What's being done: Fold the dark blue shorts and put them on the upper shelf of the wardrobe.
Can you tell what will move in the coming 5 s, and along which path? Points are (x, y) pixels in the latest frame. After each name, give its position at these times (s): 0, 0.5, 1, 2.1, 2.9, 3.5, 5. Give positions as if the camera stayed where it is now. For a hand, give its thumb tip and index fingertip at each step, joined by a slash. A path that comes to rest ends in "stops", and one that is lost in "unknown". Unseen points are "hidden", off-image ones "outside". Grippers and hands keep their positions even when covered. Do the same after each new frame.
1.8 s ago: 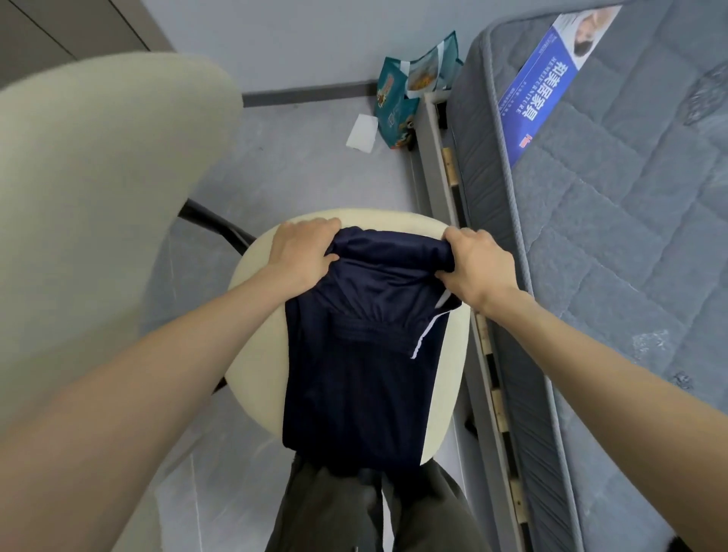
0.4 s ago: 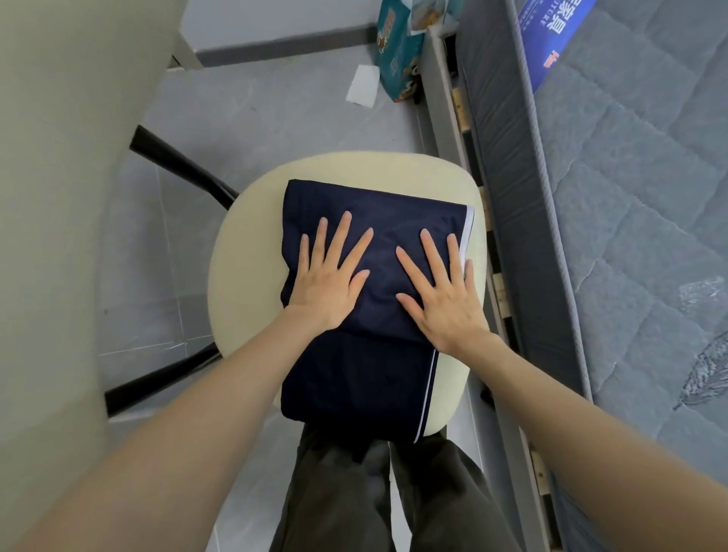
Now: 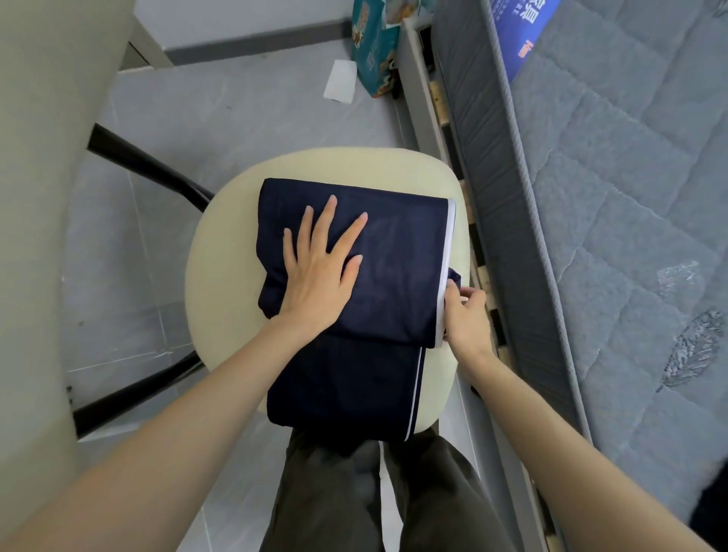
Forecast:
dark blue shorts with white stripes: (355, 302) (357, 303) (356, 304) (360, 319) (363, 332) (363, 314) (374, 332)
left hand: (356, 255)/(359, 214) (418, 213)/(416, 188) (345, 246)/(341, 183) (298, 295)/(316, 250) (332, 271)/(333, 219) (332, 222)/(330, 207) (343, 289)/(287, 263)
right hand: (448, 282)/(448, 293) (448, 248)/(442, 263) (398, 251)/(421, 188) (452, 295)/(437, 242) (419, 286)/(425, 222) (445, 239)/(433, 219) (399, 312)/(436, 302)

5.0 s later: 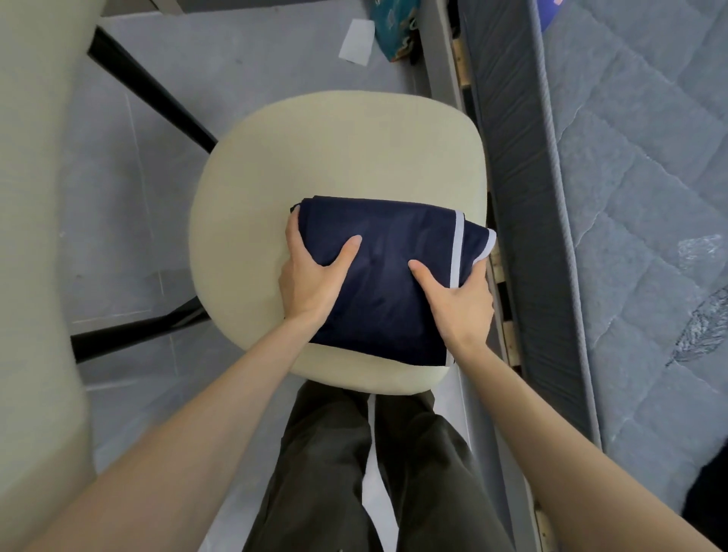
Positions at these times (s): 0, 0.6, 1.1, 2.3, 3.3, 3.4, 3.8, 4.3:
dark blue shorts with white stripes: (384, 281) (383, 324) outside hidden hidden hidden hidden hidden
left hand: (356, 233)/(297, 204) (325, 283)/(252, 261) outside unknown
right hand: (412, 260)/(450, 256) (411, 297)/(434, 259) outside unknown

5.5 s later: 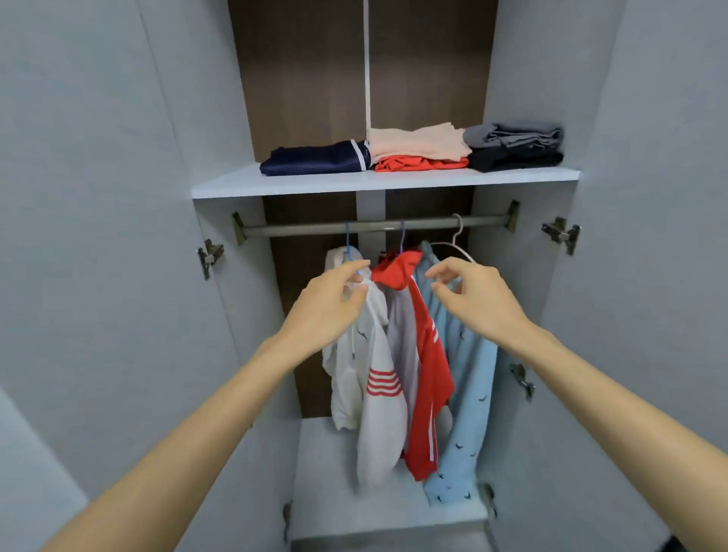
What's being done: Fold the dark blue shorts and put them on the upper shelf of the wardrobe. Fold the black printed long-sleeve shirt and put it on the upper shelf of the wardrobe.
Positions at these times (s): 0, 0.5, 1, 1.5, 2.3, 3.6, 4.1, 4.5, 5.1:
left hand: (364, 283)/(371, 257) (510, 514)/(530, 480) outside unknown
right hand: (437, 283)/(425, 277) outside/(611, 544) unknown

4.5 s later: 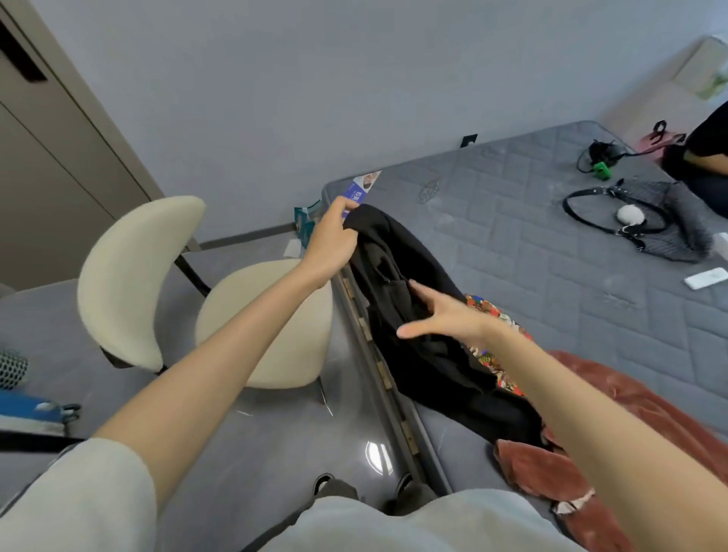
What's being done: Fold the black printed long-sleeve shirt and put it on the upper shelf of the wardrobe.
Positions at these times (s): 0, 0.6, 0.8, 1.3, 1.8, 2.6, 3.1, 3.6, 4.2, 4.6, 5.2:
black long-sleeve shirt with bear print: (432, 336) (391, 329) (391, 327) (390, 338) (381, 351) (336, 289) (348, 260) (387, 77) (410, 132) (410, 224) (457, 306)
left hand: (351, 228)/(364, 215) (268, 265)/(296, 244) (269, 264)/(292, 248) (264, 274)/(282, 263) (264, 277)/(276, 265) (210, 193)/(208, 168) (252, 194)/(264, 188) outside (361, 118)/(370, 121) (375, 263)/(393, 238) (464, 395)/(443, 384)
right hand: (400, 336)/(406, 285) (360, 351)/(373, 345) (382, 342)/(403, 341) (396, 348)/(418, 337) (409, 356)/(418, 364) (418, 281)/(411, 274) (396, 248)/(395, 244) outside (475, 145)/(472, 138) (477, 281)/(465, 270) (555, 392)/(551, 379)

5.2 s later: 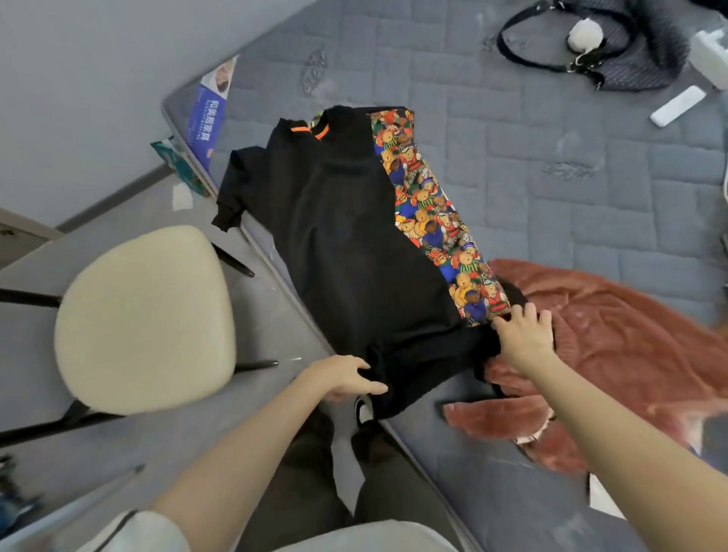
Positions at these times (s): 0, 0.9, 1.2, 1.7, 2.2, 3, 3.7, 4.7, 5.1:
black long-sleeve shirt with bear print: (364, 256) (343, 233) (334, 208) (329, 206) (296, 194) (279, 223) (324, 236) (355, 220) (322, 217)
left hand: (387, 385)/(367, 363) (232, 239)/(231, 228) (218, 197)/(212, 183) (231, 196)/(226, 203) (104, 265)/(120, 243) (120, 331)/(126, 336) (266, 203)/(281, 207) (269, 220)/(278, 218) (235, 216)/(221, 224)
right hand: (501, 339)/(496, 320) (345, 244)/(341, 232) (281, 181)/(278, 172) (254, 195)/(250, 174) (230, 220)/(219, 187) (203, 284)/(196, 270) (304, 222)/(301, 205) (407, 161)/(417, 169) (373, 134)/(372, 137)

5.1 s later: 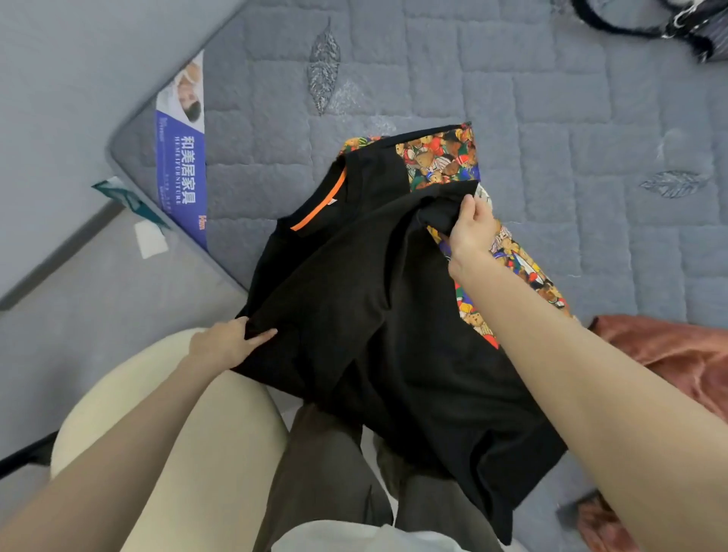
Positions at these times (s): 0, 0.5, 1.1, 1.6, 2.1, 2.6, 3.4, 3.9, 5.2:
black long-sleeve shirt with bear print: (398, 313) (409, 313) (407, 291) (419, 279) (415, 302) (414, 293) (434, 304) (420, 305) (417, 323)
left hand: (275, 329)/(253, 335) (357, 276)/(363, 245) (414, 214)/(419, 154) (378, 187)/(388, 164) (375, 201)/(368, 195) (361, 193)/(345, 181) (324, 244)/(338, 240) (363, 196)/(382, 184) (373, 291)/(345, 289)
right hand: (471, 201)/(461, 198) (435, 244)/(442, 232) (480, 184)/(492, 191) (447, 187)/(438, 175) (445, 217)/(434, 214) (428, 198)/(442, 187) (431, 258)/(438, 253) (425, 211)/(417, 189) (441, 237)/(431, 245)

